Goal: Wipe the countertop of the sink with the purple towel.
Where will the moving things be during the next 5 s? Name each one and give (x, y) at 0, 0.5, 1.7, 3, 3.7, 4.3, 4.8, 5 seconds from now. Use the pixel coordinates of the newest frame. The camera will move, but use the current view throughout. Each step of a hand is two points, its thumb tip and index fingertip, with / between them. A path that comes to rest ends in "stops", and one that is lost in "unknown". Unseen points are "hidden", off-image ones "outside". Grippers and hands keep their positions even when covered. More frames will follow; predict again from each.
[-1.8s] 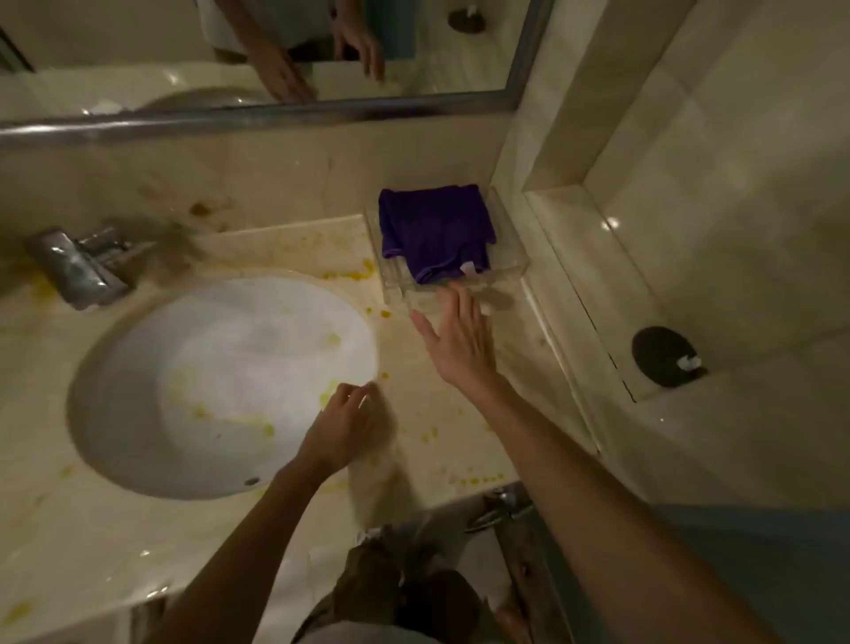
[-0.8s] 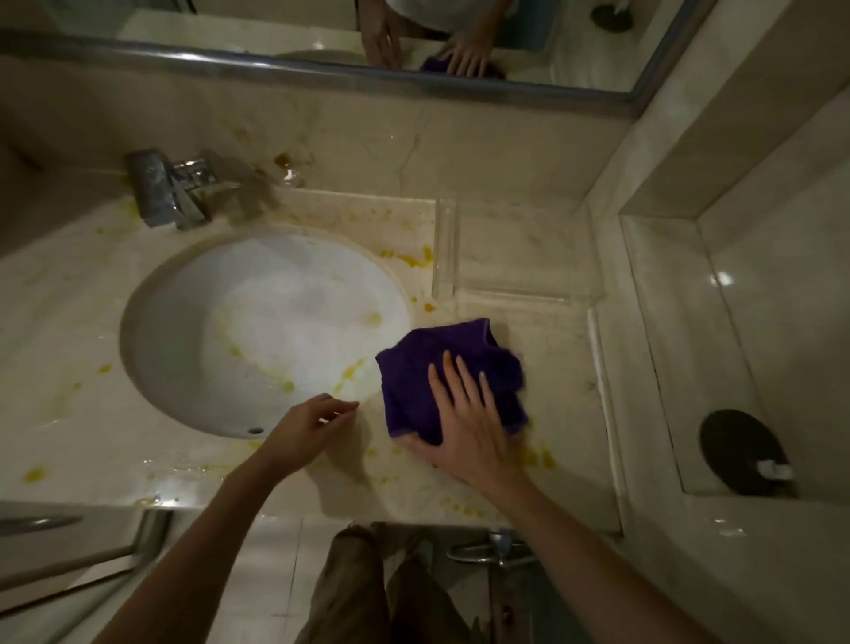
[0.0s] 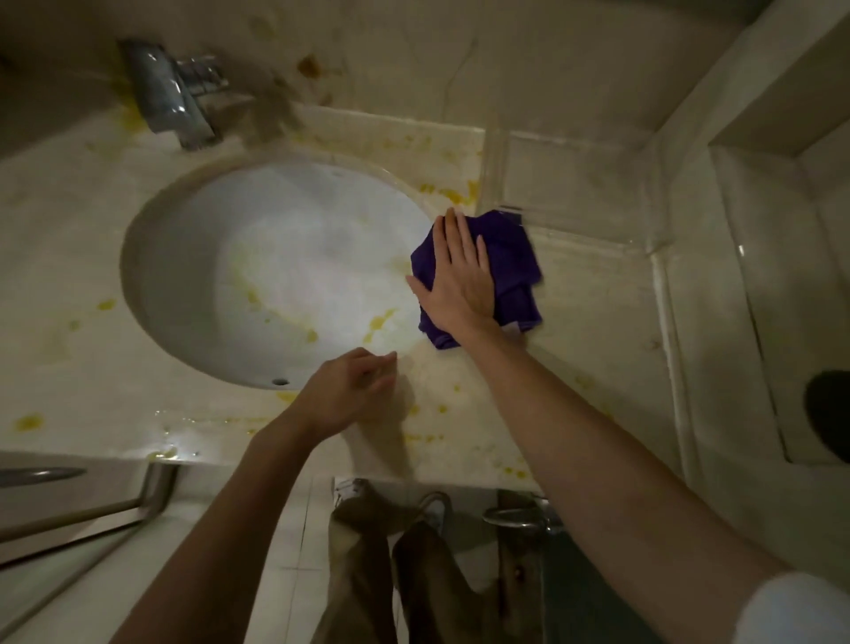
purple towel: (478, 276) (557, 402) (438, 419) (294, 427) outside outside outside outside
left hand: (389, 366)/(396, 352) (394, 368)/(394, 354) (313, 436)/(313, 383) (29, 408)/outside outside outside outside outside
right hand: (413, 273)/(447, 222) (488, 397)/(535, 343) (363, 434)/(414, 371) (271, 472)/(268, 406) outside outside outside outside

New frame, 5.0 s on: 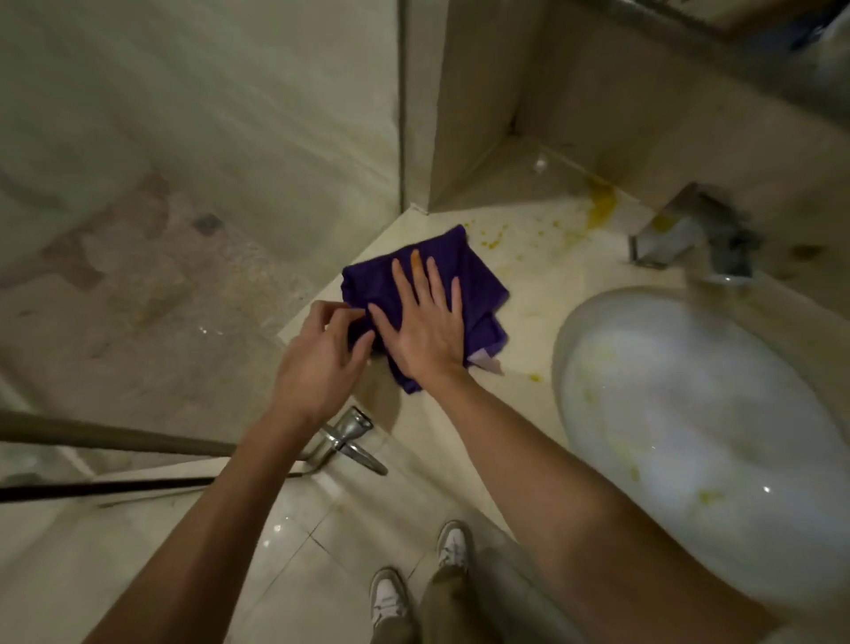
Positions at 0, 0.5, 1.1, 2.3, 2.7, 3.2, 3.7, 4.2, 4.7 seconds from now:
purple towel: (425, 305) (520, 432) (520, 229) (506, 337) (567, 215) (575, 237) (558, 218) (556, 213) (569, 183)
left hand: (369, 331)/(360, 310) (419, 333)/(425, 297) (413, 329)/(417, 294) (405, 332)/(404, 297) (479, 273)/(480, 239) (478, 274)/(481, 239) (438, 276)/(450, 242) stops
right hand: (378, 306)/(403, 265) (476, 426)/(503, 378) (473, 220)/(499, 194) (468, 336)/(491, 296) (535, 209)/(545, 182) (537, 228)/(560, 202) (520, 220)/(530, 187) (513, 227)/(535, 181) (555, 175)/(548, 143)

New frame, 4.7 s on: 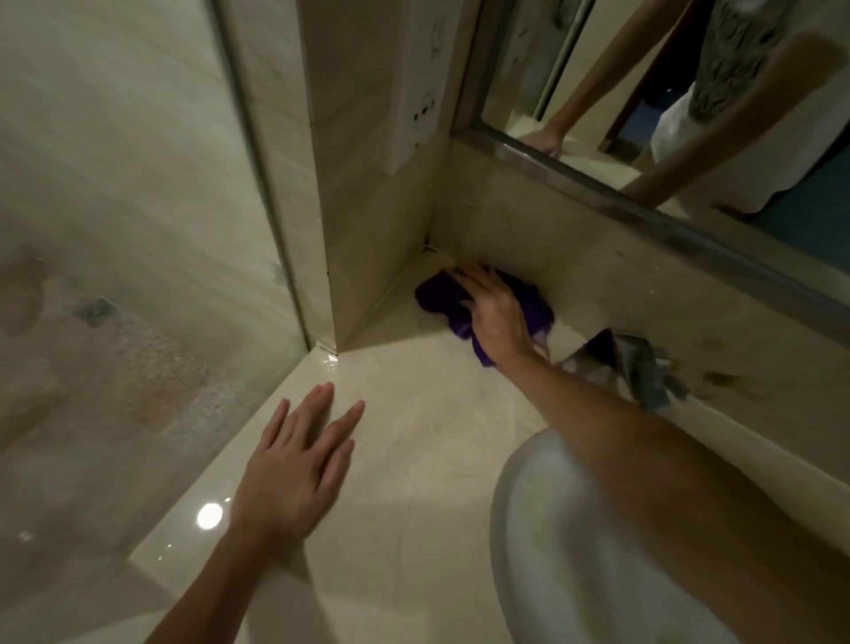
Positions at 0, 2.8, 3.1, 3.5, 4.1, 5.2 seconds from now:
purple towel: (485, 309) (727, 383) (755, 439) (681, 403) (826, 541) (818, 555)
left hand: (345, 441)/(358, 397) (520, 458)/(527, 412) stops
right hand: (470, 301)/(459, 270) (728, 420)/(702, 392) (714, 445)/(705, 422) (653, 434)/(642, 397) (770, 549)/(806, 515) (773, 521)/(802, 495)

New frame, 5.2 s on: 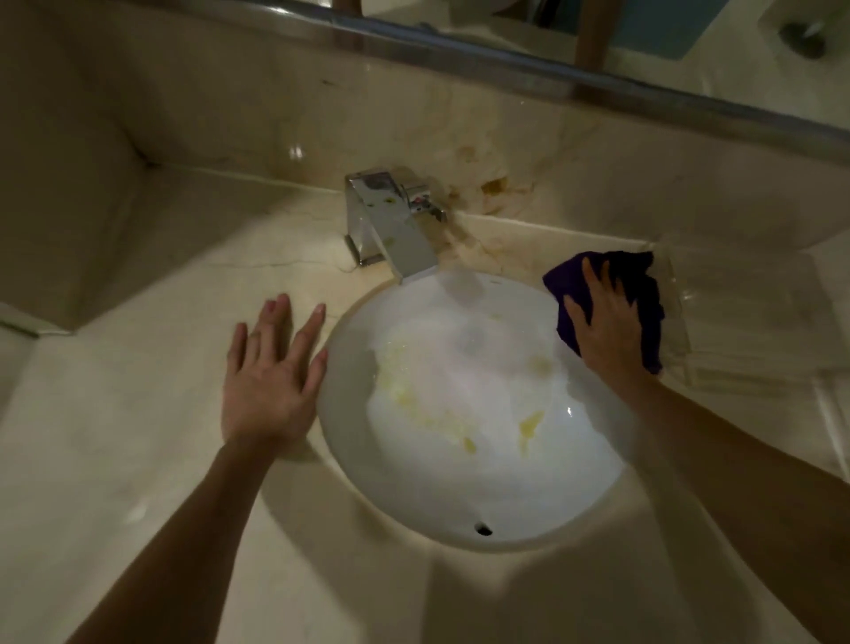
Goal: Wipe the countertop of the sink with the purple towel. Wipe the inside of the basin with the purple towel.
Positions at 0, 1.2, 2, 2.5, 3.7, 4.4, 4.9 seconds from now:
purple towel: (606, 305) (415, 189) (377, 224) (489, 274) (501, 483) (407, 444) (449, 477)
right hand: (570, 295)/(588, 263) (407, 149)/(398, 130) (334, 236)/(331, 188) (527, 299)/(486, 276) (472, 490)/(456, 463) (383, 466)/(372, 424) (433, 512)/(409, 467)

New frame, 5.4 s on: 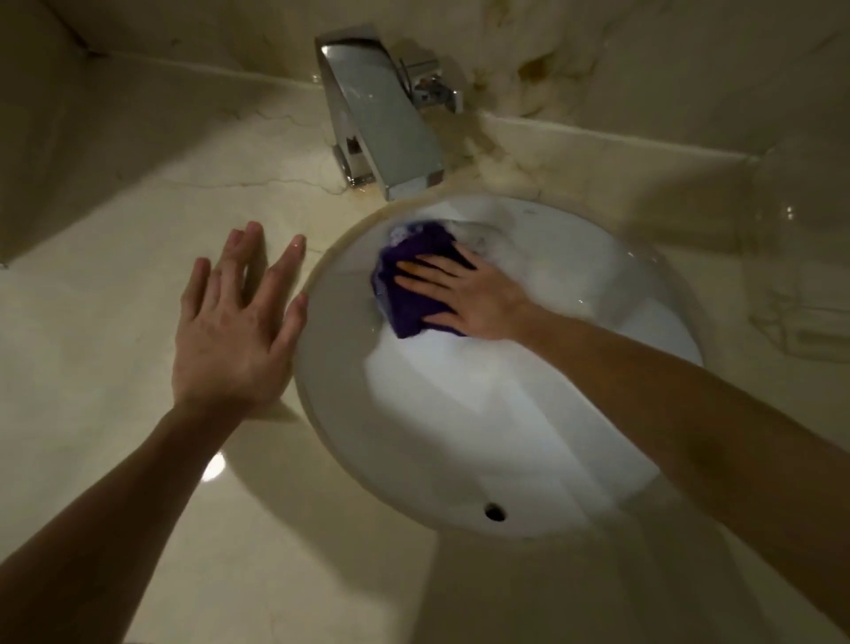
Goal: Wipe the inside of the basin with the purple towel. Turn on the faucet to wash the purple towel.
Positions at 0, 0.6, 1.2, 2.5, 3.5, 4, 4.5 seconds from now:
purple towel: (425, 279) (494, 379) (561, 318) (531, 396) (420, 314) (420, 314) (429, 313)
left hand: (305, 291)/(294, 234) (304, 291)/(295, 232) (305, 292)/(298, 234) (303, 293)/(296, 235) (303, 294)/(295, 235) (330, 326)/(330, 290) (380, 317)/(373, 280)
right hand: (427, 316)/(410, 278) (493, 418)/(475, 375) (565, 354)/(545, 312) (513, 447)/(498, 395) (457, 234)/(474, 202) (439, 85)/(464, 85) (459, 217)/(472, 213)

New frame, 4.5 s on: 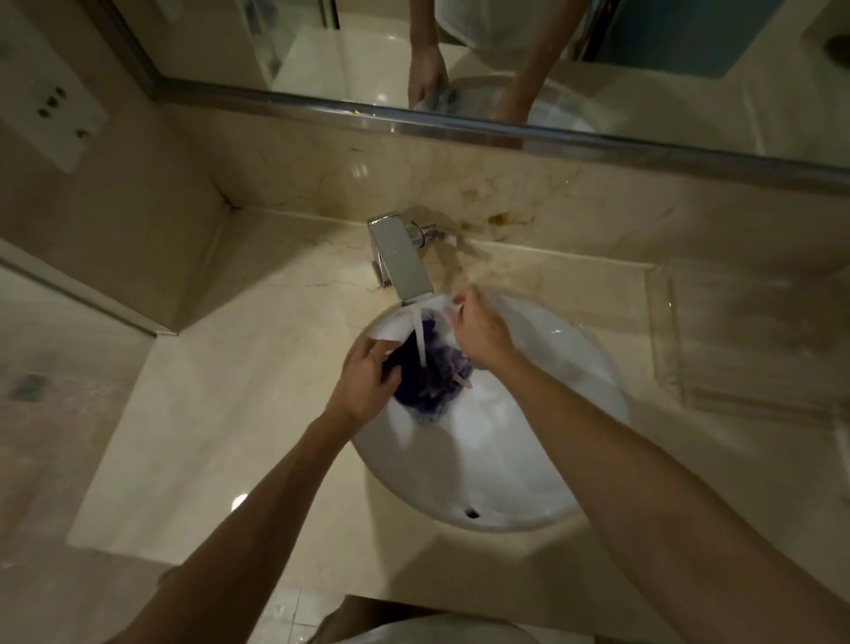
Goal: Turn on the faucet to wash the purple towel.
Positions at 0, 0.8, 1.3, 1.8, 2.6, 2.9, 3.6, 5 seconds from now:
purple towel: (428, 369) (438, 378) (450, 345) (414, 364) (438, 334) (427, 354) (449, 348) (406, 365)
left hand: (396, 371)/(392, 346) (432, 358)/(420, 339) (436, 344)/(417, 353) (417, 341)/(416, 326) (451, 342)/(419, 318) (441, 394)/(390, 327) (422, 337)/(421, 321) (410, 387)/(402, 371)
right hand: (448, 308)/(458, 304) (429, 356)/(432, 340) (446, 320)/(463, 312) (424, 360)/(438, 338) (444, 313)/(428, 320) (420, 321)/(425, 328) (452, 351)/(439, 348) (422, 381)/(424, 349)

